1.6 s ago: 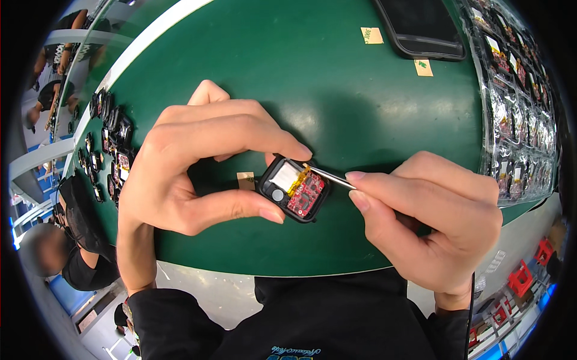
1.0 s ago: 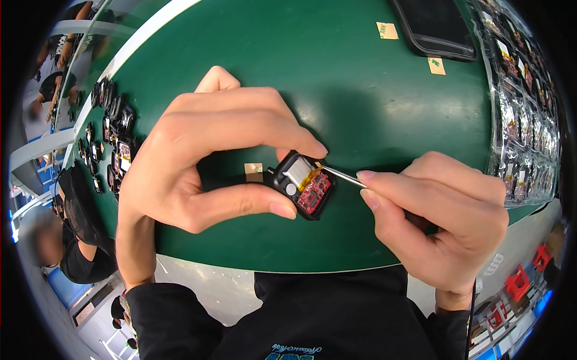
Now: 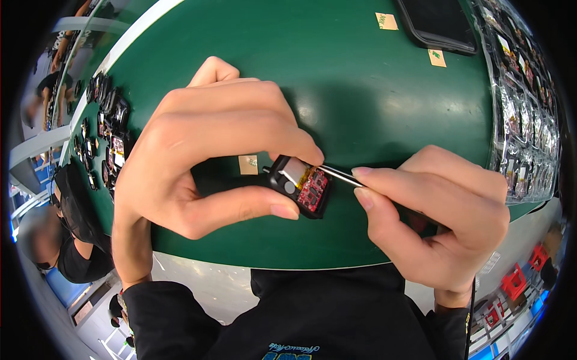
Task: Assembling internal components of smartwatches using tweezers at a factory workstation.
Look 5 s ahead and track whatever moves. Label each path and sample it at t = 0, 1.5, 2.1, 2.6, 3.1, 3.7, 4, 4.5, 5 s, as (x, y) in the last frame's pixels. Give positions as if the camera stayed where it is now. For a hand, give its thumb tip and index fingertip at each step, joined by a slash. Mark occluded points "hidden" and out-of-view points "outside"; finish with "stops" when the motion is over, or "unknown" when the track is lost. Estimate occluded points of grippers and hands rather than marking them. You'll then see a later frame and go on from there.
metal tweezers: (357, 183) (399, 188) (370, 237) (363, 212) (374, 216) (379, 209) (382, 202) (387, 207) (393, 212)
open smartwatch case with red board: (301, 186) (300, 178) outside hidden hidden hidden hidden hidden hidden
open smartwatch case with red board: hidden hidden hidden hidden hidden (114, 102) (116, 103) (245, 95) (286, 132)
left hand: (288, 245)/(297, 156) (281, 216)/(297, 148) (352, 59)/outside unknown
right hand: (379, 190)/(366, 170) (398, 193)/(393, 173) (360, 246)/(354, 232) (355, 222)/(347, 206) (362, 222)/(357, 203) (367, 209)/(365, 192) (371, 200)/(369, 184) (375, 202)/(374, 186) (378, 206)/(378, 187)

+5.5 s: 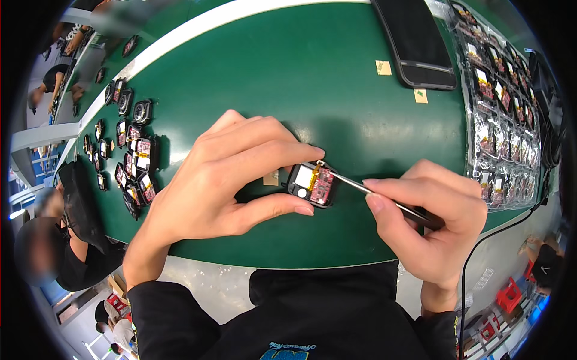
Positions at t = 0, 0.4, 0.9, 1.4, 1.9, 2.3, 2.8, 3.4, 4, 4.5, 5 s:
metal tweezers: (379, 195) (369, 192) (359, 186) (353, 189) (353, 194) (354, 195) (351, 197) (352, 223) (346, 215) (357, 220) (362, 216)
open smartwatch case with red board: (312, 184) (314, 187) (311, 182) (305, 191) (304, 195) (304, 197) (302, 198) (301, 186) (496, 34) (492, 44) (492, 44)
open smartwatch case with red board: (130, 45) (130, 45) (130, 45) (130, 45) (130, 45) (130, 45) (130, 45) (130, 45) (130, 45) (130, 45) outside
left hand: (300, 218)/(309, 151) (299, 227)/(307, 153) (300, 226)/(302, 153) (288, 234)/(298, 157) (291, 240)/(301, 164) (290, 240)/(301, 172) (289, 239)/(298, 171) (291, 207)/(306, 157) (497, 46)/(498, 28) outside (237, 25)/(256, 0)
right hand: (378, 197)/(374, 182) (369, 191)/(362, 178) (369, 194)/(362, 172) (366, 195)/(358, 179) (368, 198)/(358, 184) (368, 199)/(357, 185) (366, 201)/(357, 187) (364, 226)/(364, 216) (341, 224)/(336, 211) (350, 227)/(348, 213) (355, 221)/(357, 208)

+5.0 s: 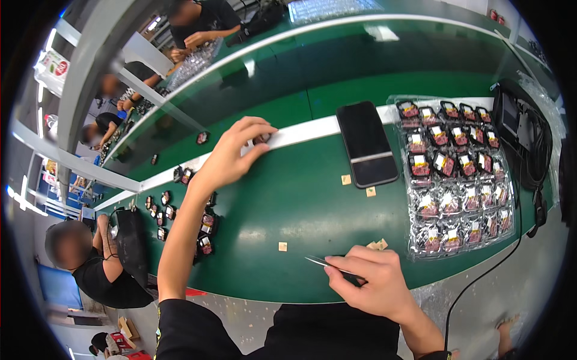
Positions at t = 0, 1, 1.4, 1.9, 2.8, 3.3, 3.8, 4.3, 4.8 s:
metal tweezers: (335, 269) (343, 256) (338, 252) (334, 251) (332, 256) (333, 259) (332, 269) (330, 266) (334, 274)
open smartwatch case with red board: (261, 138) (309, 250) (309, 251) (308, 249) (303, 256) (301, 255) (298, 235) (423, 100) (430, 106)
open smartwatch case with red board: (202, 138) (202, 138) (202, 138) (202, 138) (202, 138) (202, 138) (202, 138) (202, 138) (253, 115)
left hand: (264, 151)/(274, 133) (299, 272)/(311, 235) (298, 274)/(308, 234) (300, 273)/(306, 233) (296, 276)/(303, 240) (292, 273)/(301, 242) (295, 249)/(303, 218) (414, 104)/(426, 89) (261, 122)/(265, 110)
right hand: (331, 272)/(331, 264) (342, 258)/(338, 249) (345, 255)/(337, 246) (344, 256)/(335, 243) (342, 259)/(333, 249) (343, 262)/(335, 252) (332, 272)/(330, 263) (325, 269)/(323, 262) (328, 275)/(325, 265)

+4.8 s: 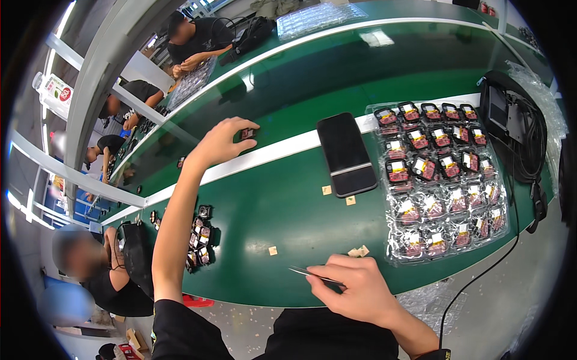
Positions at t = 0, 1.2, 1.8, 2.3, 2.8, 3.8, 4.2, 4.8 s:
metal tweezers: (318, 277) (329, 263) (325, 257) (320, 260) (319, 260) (318, 262) (318, 263) (315, 276)
open smartwatch case with red board: (246, 134) (298, 257) (297, 256) (294, 259) (293, 259) (291, 262) (292, 262) (286, 242)
left hand: (254, 140)/(258, 128) (291, 276)/(297, 242) (292, 279)/(296, 240) (285, 281)/(294, 243) (282, 283)/(294, 245) (282, 285)/(291, 249) (285, 285)/(293, 250) (286, 259)/(290, 229)
right hand: (313, 279)/(309, 269) (329, 263)/(325, 253) (330, 262)/(323, 251) (329, 264)/(319, 253) (328, 264)/(319, 255) (330, 265)/(319, 255) (329, 267)/(319, 259) (317, 279)/(313, 270)

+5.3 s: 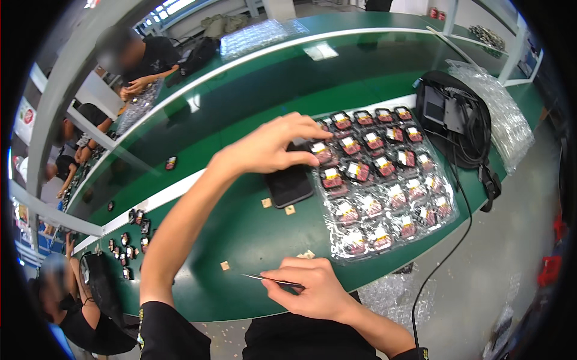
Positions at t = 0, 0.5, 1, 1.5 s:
metal tweezers: (274, 282) (281, 284) (288, 277) (290, 275)
open smartwatch case with red board: (170, 163) (196, 195) (241, 242) (240, 250)
left hand: (314, 165)/(328, 137) (184, 166)/(184, 153) (249, 256)/(254, 229) (238, 266)/(241, 236)
right hand: (268, 284)/(263, 276) (272, 287)/(268, 278) (281, 278)/(277, 269) (284, 276)/(280, 266)

